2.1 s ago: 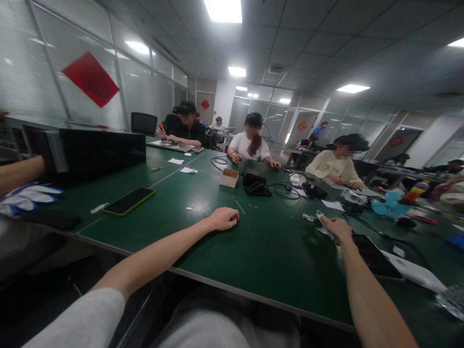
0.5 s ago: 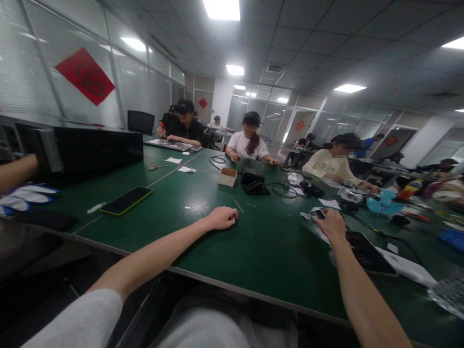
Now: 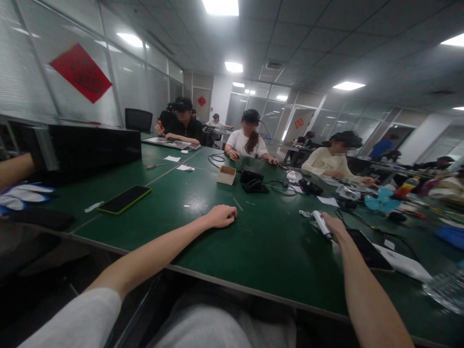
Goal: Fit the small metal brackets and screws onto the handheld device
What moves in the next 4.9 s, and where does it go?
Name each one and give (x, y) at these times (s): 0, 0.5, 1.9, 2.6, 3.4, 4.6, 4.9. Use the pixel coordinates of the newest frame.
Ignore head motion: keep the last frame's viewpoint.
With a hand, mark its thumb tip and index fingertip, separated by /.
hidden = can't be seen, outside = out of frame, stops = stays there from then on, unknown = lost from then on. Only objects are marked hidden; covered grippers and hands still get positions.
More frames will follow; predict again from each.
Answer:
white handheld device with black face: (322, 225) hidden (244, 231) (242, 229) stops
bunch of small metal brackets and screws: (305, 215) (305, 215) (305, 215) hidden hidden (288, 214) (267, 222)
left hand: (232, 219)/(235, 219) (232, 218)/(235, 219) (239, 217)/(239, 217) (239, 213)/(238, 215) (242, 212)/(242, 214) (241, 213)/(240, 214) (238, 213)/(238, 214)

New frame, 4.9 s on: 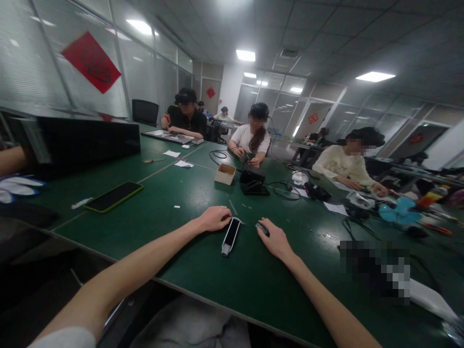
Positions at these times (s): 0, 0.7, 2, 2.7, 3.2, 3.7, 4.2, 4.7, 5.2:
right hand: (259, 228)/(258, 221) (271, 226)/(263, 220) (277, 230)/(270, 225) (300, 233)/(296, 230) (286, 229)/(284, 230) (246, 225)/(241, 224) (244, 225)/(238, 223) (242, 226)/(238, 225) (253, 223)/(250, 219)

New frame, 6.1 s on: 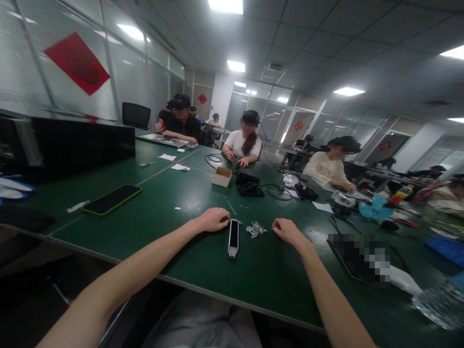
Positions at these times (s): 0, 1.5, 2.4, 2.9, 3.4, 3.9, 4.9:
right hand: (275, 228)/(273, 229) (245, 223)/(240, 223) (243, 226)/(240, 225) (244, 226)/(241, 224) (242, 226)/(240, 224) (241, 225)/(239, 224) (269, 220)/(266, 219)

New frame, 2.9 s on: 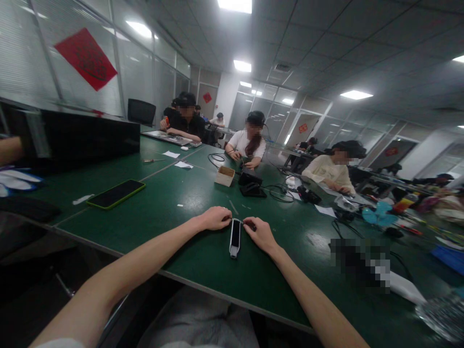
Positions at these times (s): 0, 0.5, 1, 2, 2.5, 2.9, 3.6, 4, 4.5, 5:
right hand: (246, 226)/(243, 224) (244, 225)/(242, 223) (243, 225)/(241, 223) (271, 221)/(268, 219) (276, 230)/(275, 232) (275, 229)/(277, 234) (275, 229)/(275, 232) stops

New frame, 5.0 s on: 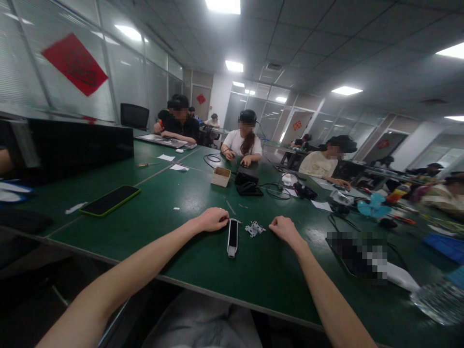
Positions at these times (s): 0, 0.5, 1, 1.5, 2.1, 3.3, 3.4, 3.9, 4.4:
bunch of small metal brackets and screws: (254, 229) (254, 229) (254, 229) hidden hidden (253, 229) (251, 229) (252, 227) (261, 220)
right hand: (272, 226)/(272, 228) (272, 224)/(273, 229) (249, 222)/(248, 225) (244, 222)/(243, 225) (244, 225)/(240, 223) (258, 222)/(256, 222) (256, 226)/(256, 227) (255, 226)/(254, 228) (259, 217)/(258, 220)

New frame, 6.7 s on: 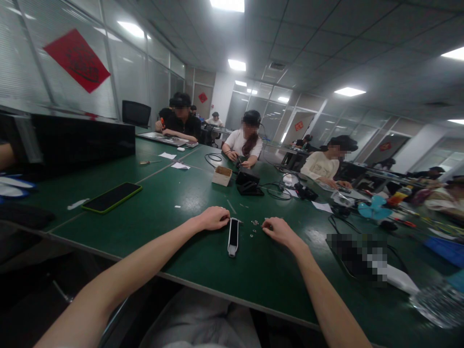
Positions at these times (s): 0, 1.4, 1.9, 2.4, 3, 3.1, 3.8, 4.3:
right hand: (264, 229)/(263, 230) (243, 224)/(241, 223) (246, 222)/(244, 220) (260, 225)/(258, 225) (266, 227)/(264, 229) (266, 228)/(264, 230) stops

